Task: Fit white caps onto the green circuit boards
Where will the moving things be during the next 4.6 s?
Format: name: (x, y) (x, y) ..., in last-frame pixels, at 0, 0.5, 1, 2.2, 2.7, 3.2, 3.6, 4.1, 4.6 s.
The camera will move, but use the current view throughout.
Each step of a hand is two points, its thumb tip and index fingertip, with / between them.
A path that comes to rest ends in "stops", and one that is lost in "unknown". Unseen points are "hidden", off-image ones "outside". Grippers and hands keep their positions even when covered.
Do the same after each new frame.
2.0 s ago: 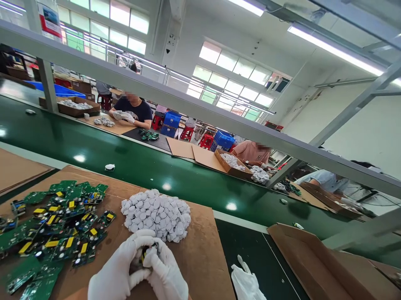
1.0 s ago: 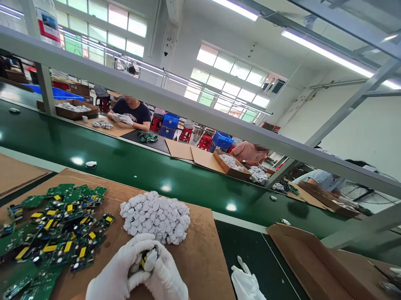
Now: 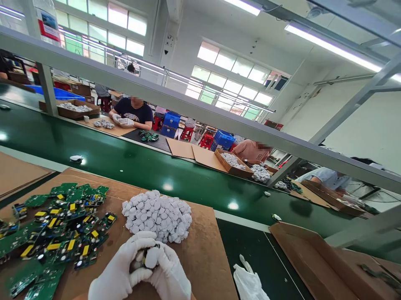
green circuit board: (145, 257) (151, 259) (152, 258) (148, 246) (147, 263) (148, 266) (151, 259) (151, 264) (150, 264)
white plastic cap: (152, 257) (153, 250) (154, 249) (149, 253) (153, 261) (154, 266) (155, 262) (149, 267) (155, 265)
left hand: (149, 263)/(154, 242) (145, 259)/(158, 241) (144, 254)/(156, 242) (151, 255)/(158, 238) (144, 269)/(158, 248) (143, 263)/(160, 246) (142, 260)/(156, 240) (139, 272)/(156, 259) (142, 267)/(157, 246)
right hand: (155, 246)/(149, 263) (158, 248)/(144, 242) (157, 245)/(148, 240) (150, 245)/(145, 241) (154, 248)/(148, 266) (156, 251)/(150, 258) (155, 253)/(153, 264) (137, 265)/(141, 258) (157, 250)/(152, 261)

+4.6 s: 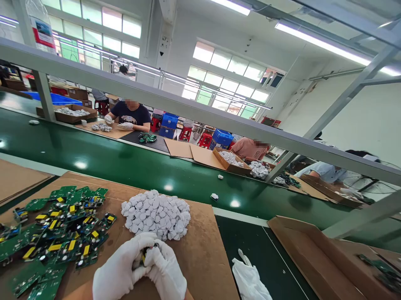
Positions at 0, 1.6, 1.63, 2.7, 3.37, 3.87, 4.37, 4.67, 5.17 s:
green circuit board: (145, 256) (78, 172) stops
white plastic cap: (150, 257) (78, 169) stops
white plastic cap: hidden hidden hidden hidden (186, 234) (182, 254) (174, 259) (171, 261) (162, 265)
left hand: (142, 264)/(156, 244) (151, 187)/(152, 180) (149, 193)/(152, 186) (125, 250)/(138, 234) (109, 237)/(131, 215) (110, 214)/(124, 205) (128, 274)/(144, 273) (126, 279)/(132, 259) (132, 287)/(141, 262)

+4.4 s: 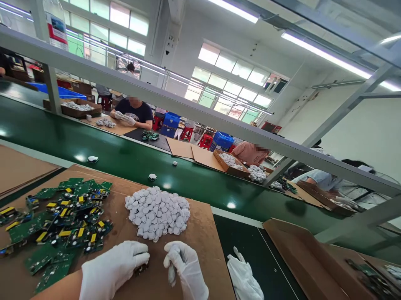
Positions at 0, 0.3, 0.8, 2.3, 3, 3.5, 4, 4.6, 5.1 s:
green circuit board: (141, 268) (140, 264) (143, 265) (143, 265) (142, 262) (154, 249) (153, 239) (156, 247) (153, 247)
white plastic cap: (175, 250) (172, 251) (165, 254) (148, 254) (153, 254) (156, 254) (155, 242) (153, 250) (154, 252)
left hand: (131, 262)/(146, 261) (129, 266)/(135, 249) (135, 273)/(143, 252) (137, 270)/(142, 253) (137, 269)/(141, 256) (141, 257)/(155, 249) (144, 245)/(157, 230) (144, 254)/(159, 237) (147, 250)/(160, 237)
right hand: (171, 244)/(166, 247) (166, 249)/(164, 240) (163, 250)/(157, 253) (145, 257)/(143, 261) (145, 264)/(142, 261) (153, 244)/(148, 241) (157, 236)/(149, 241) (147, 250)/(151, 246) (150, 245)/(151, 251)

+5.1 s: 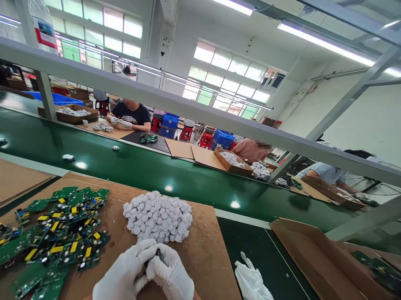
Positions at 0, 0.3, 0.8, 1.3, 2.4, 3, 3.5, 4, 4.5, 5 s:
green circuit board: (152, 260) (152, 262) (155, 260) (157, 257) (156, 255) (153, 248) (152, 250) (153, 248) (154, 253) (153, 256)
white plastic cap: (152, 268) (153, 262) (153, 253) (158, 249) (158, 247) (156, 252) (154, 253) (156, 253) (158, 255) (155, 262)
left hand: (147, 263)/(160, 248) (147, 262)/(160, 246) (143, 259)/(157, 239) (147, 256)/(162, 242) (147, 256)/(159, 239) (148, 251)/(154, 228) (152, 254)/(159, 238) (150, 253)/(157, 233) (147, 248)/(158, 237) (153, 257)/(160, 243)
right hand: (148, 259)/(149, 265) (150, 257)/(151, 264) (159, 246)/(150, 241) (158, 245)/(149, 241) (164, 241)/(151, 239) (157, 248)/(152, 234) (154, 252)/(149, 246) (158, 245)/(152, 242) (153, 248)/(147, 241) (150, 251)/(148, 243)

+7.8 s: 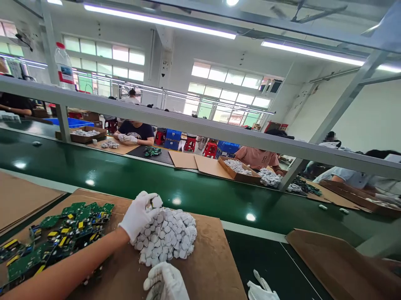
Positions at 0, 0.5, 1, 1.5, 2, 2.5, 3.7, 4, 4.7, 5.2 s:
green circuit board: (152, 204) (140, 197) (55, 179) stops
white plastic cap: (157, 202) (141, 195) (55, 177) stops
green circuit board: hidden hidden (111, 208) (120, 246) outside outside outside outside (143, 296) (141, 299)
white plastic cap: hidden hidden hidden hidden (164, 267) (142, 273) (155, 266) (164, 270) (153, 276) (151, 286)
left hand: (155, 207)/(158, 198) (144, 193)/(143, 188) (125, 198)/(124, 194) outside/(142, 297) (140, 282)/(151, 278) (140, 276)/(143, 278) outside outside/(143, 293) outside/(146, 283) outside/(145, 287)

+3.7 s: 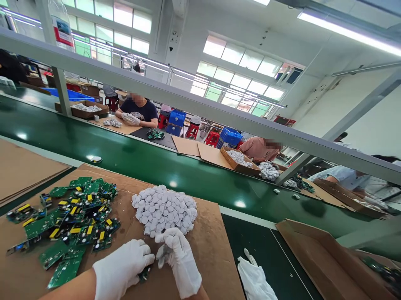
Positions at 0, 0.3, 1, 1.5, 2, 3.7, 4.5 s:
green circuit board: (145, 272) (141, 269) (148, 261) (146, 262) (147, 259) (156, 246) (157, 247)
white plastic cap: (160, 238) (168, 243) (157, 246) (155, 253) hidden (160, 245) (156, 252)
left hand: (135, 279)/(151, 265) (122, 285)/(148, 258) (142, 270)/(150, 251) (142, 270)/(149, 254) (144, 265)/(148, 256) (149, 253)/(163, 234) (152, 251)/(166, 240)
right hand: (168, 231)/(164, 228) (172, 230)/(165, 229) (159, 233)/(154, 235) (153, 253)/(150, 238) (143, 254)/(147, 245) (155, 240)/(149, 241) (156, 246)/(154, 249)

